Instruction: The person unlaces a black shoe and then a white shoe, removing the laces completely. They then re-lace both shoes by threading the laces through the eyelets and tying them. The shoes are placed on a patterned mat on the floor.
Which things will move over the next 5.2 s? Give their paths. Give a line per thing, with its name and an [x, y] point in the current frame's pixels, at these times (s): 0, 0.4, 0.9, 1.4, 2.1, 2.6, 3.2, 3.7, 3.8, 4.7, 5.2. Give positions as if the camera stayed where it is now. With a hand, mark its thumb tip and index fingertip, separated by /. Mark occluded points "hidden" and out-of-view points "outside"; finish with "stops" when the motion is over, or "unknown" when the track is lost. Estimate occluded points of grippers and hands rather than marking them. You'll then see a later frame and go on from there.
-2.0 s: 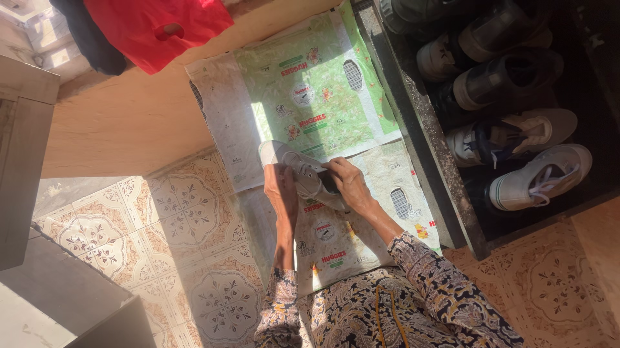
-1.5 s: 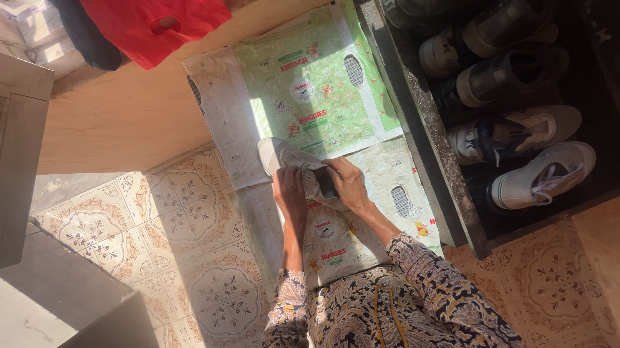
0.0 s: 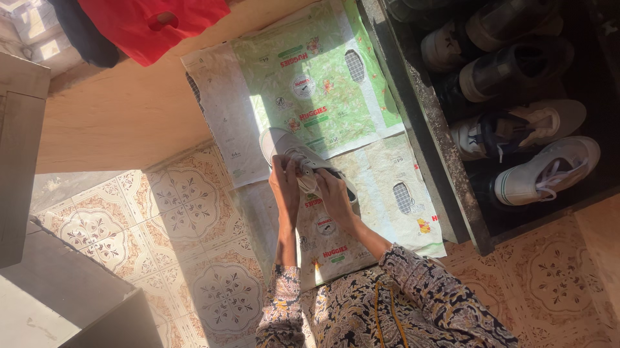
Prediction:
white canvas sneaker: [306, 168] [307, 163] [305, 155] [303, 152] [302, 153] [301, 157] stops
white shoelace: [302, 163] [302, 154] [302, 154] [301, 149] [305, 154] [298, 157] [300, 154] [300, 152] [301, 154] [309, 163] [318, 174]
left hand: [291, 161]/[290, 162] [291, 164]/[290, 164] [295, 162]/[292, 160] [300, 156]/[300, 153] [294, 152]/[291, 149] [276, 152]/[274, 142] [284, 145]/[283, 143] [278, 140]/[275, 128] [277, 145]/[276, 136] [298, 176]/[268, 147] [301, 175]/[278, 144]
right hand: [316, 176]/[317, 174] [325, 167]/[326, 168] [310, 160]/[305, 156] [315, 166]/[310, 165] [311, 166]/[307, 162] [313, 164]/[305, 161] [312, 170]/[308, 166] [321, 166]/[317, 163] [329, 168]/[325, 160] [338, 174]/[346, 172] [350, 197]/[355, 195]

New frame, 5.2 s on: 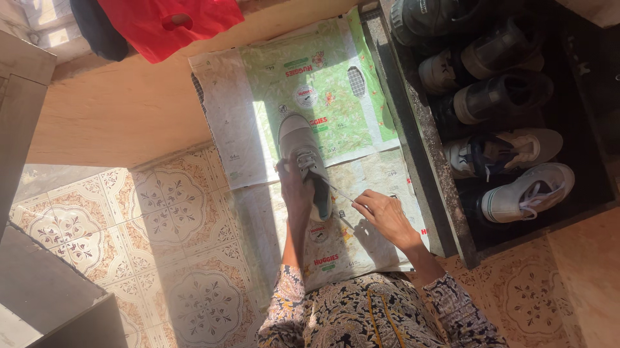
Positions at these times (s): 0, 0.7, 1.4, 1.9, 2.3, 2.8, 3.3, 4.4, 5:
white canvas sneaker: [306, 164] [314, 172] [311, 170] [313, 169] [312, 168] [312, 170] [315, 170] [313, 182] [316, 196]
white shoelace: [325, 182] [315, 166] [314, 165] [312, 165] [314, 165] [335, 187] [350, 186] [313, 178] [317, 191]
left hand: [307, 182]/[289, 150] [307, 152]/[306, 152] [308, 154]/[306, 152] [297, 143]/[299, 142] [309, 161]/[301, 146] [309, 170]/[302, 153] [308, 176]/[301, 151] [297, 193]/[291, 195] [309, 210]/[304, 204]
right hand: [355, 206]/[360, 205] [334, 213]/[340, 209] [324, 187]/[329, 159] [334, 186]/[327, 162] [332, 195]/[333, 183] [373, 208]/[370, 211] [420, 201]/[414, 212] [341, 191]/[344, 190] [329, 209]/[326, 184]

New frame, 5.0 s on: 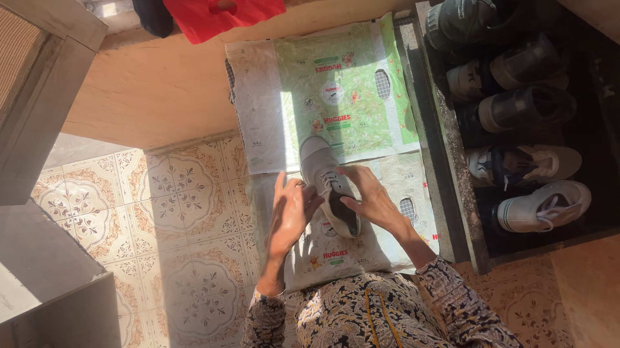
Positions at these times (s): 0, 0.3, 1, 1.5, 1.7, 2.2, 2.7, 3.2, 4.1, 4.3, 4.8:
white canvas sneaker: [328, 185] [329, 185] [326, 181] [318, 181] [316, 182] [316, 184] [317, 186] [325, 179] [326, 183] [326, 183] [322, 180]
white shoelace: [329, 180] [332, 179] [345, 190] [321, 175] [320, 177] [321, 177] [323, 179] [286, 178] [325, 178] [322, 175] [321, 172]
left hand: [320, 197]/[316, 191] [280, 186]/[290, 181] [321, 187]/[317, 184] [313, 187]/[313, 184] [314, 187]/[314, 184] [319, 189]/[317, 184] [319, 188]/[318, 184] [229, 177]/[224, 171] [374, 208]/[379, 191] [345, 196]/[343, 187] [335, 185]/[334, 184]
right hand: [339, 199]/[339, 174] [356, 180]/[348, 179] [360, 180]/[351, 166] [322, 186]/[325, 181] [322, 186]/[323, 181] [322, 188]/[322, 184] [326, 192]/[324, 180] [350, 190]/[347, 167] [384, 171]/[361, 182] [374, 173]/[350, 182] [341, 174]/[337, 166]

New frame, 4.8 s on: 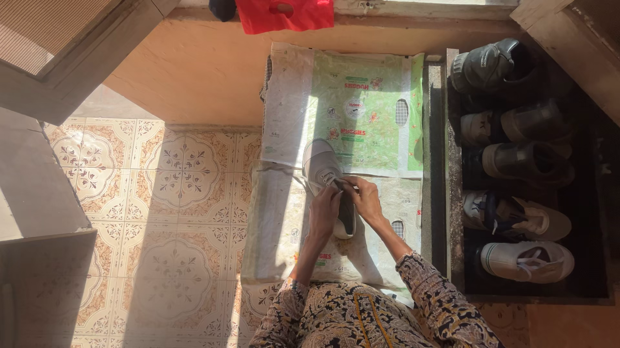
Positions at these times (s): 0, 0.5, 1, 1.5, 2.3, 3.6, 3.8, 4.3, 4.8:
white canvas sneaker: [327, 184] [325, 182] [330, 187] [329, 187] [332, 199] [336, 186] stops
white shoelace: [327, 180] [325, 177] [376, 169] [330, 179] [332, 184] [338, 183] [331, 181] [333, 189] [335, 184]
left hand: [338, 193]/[337, 192] [338, 185]/[338, 184] [317, 195]/[312, 179] [331, 196]/[324, 192] [318, 166]/[319, 168] [320, 190]/[323, 197] [300, 183]/[309, 186] [314, 190]/[312, 172] [337, 178]/[337, 175]
right hand: [345, 186]/[343, 178] [348, 184]/[341, 180] [474, 134]/[471, 131] [346, 177]/[345, 183] [344, 193]/[342, 191] [356, 175]/[363, 183] [360, 167]/[356, 178] [362, 172]/[359, 175] [347, 189]/[338, 192]

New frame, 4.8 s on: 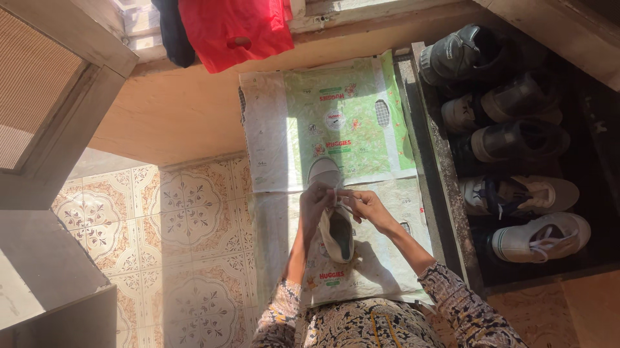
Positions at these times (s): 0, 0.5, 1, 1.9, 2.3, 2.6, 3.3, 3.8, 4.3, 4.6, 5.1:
white canvas sneaker: [331, 209] [340, 215] [346, 209] [353, 212] [354, 214] [357, 213] [362, 208] [365, 202] [334, 115] [356, 100] [337, 109]
white canvas sneaker: [541, 239] [541, 239] [541, 239] [541, 239] [541, 239] [541, 239] [541, 239] [541, 239] [541, 239] [547, 242] [476, 186]
white shoelace: [332, 199] [333, 202] [354, 200] [355, 203] [357, 204] [357, 199] [358, 195] [334, 98] stops
left hand: [333, 193]/[332, 190] [336, 202]/[336, 198] [345, 202]/[345, 198] [351, 200]/[349, 197] [351, 207]/[352, 200] [352, 209]/[356, 196] [355, 228]/[365, 219] [351, 218]/[338, 197] [312, 113]/[310, 106] [345, 131]/[341, 115] [441, 216]/[439, 184]
right hand: [345, 200]/[338, 204] [334, 202]/[342, 200] [367, 177]/[378, 183] [358, 207]/[355, 201] [355, 205]/[355, 201] [356, 200]/[354, 195] [357, 190]/[352, 190] [380, 200]/[382, 184] [437, 220]/[434, 209] [500, 243]/[530, 244] [441, 267]/[452, 269]

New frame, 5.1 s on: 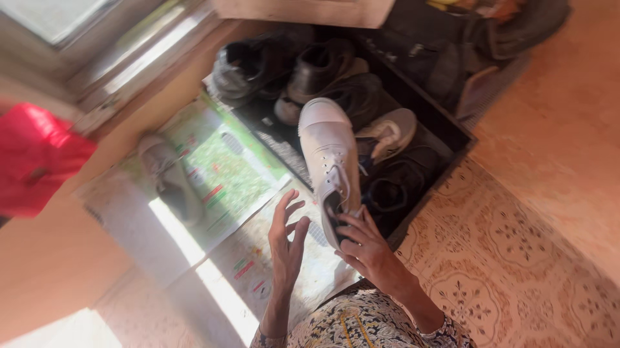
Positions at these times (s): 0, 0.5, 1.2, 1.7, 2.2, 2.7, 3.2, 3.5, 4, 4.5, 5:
white canvas sneaker: [330, 171] [276, 220] [268, 229] stops
white shoelace: [334, 184] [284, 230] [257, 220] [251, 209] [236, 217] [265, 209] [255, 217] [260, 214] [265, 218] [231, 237] [259, 242]
left hand: [309, 220]/[293, 194] [282, 235]/[257, 224] [208, 243]/[216, 239] [225, 245]/[229, 242] [165, 251]/[173, 250] [282, 224]/[277, 219] [257, 218]/[254, 219] [256, 217]/[252, 212] [259, 221]/[256, 208] [197, 218]/[193, 213] [263, 222]/[263, 221]
right hand: [340, 259]/[347, 255] [313, 261]/[311, 256] [306, 197]/[302, 205] [294, 196]/[286, 196] [297, 189]/[292, 193] [281, 186]/[261, 198] [266, 216]/[259, 213] [270, 208]/[265, 209] [269, 206]/[266, 205] [263, 265]/[261, 263] [275, 269]/[273, 246]

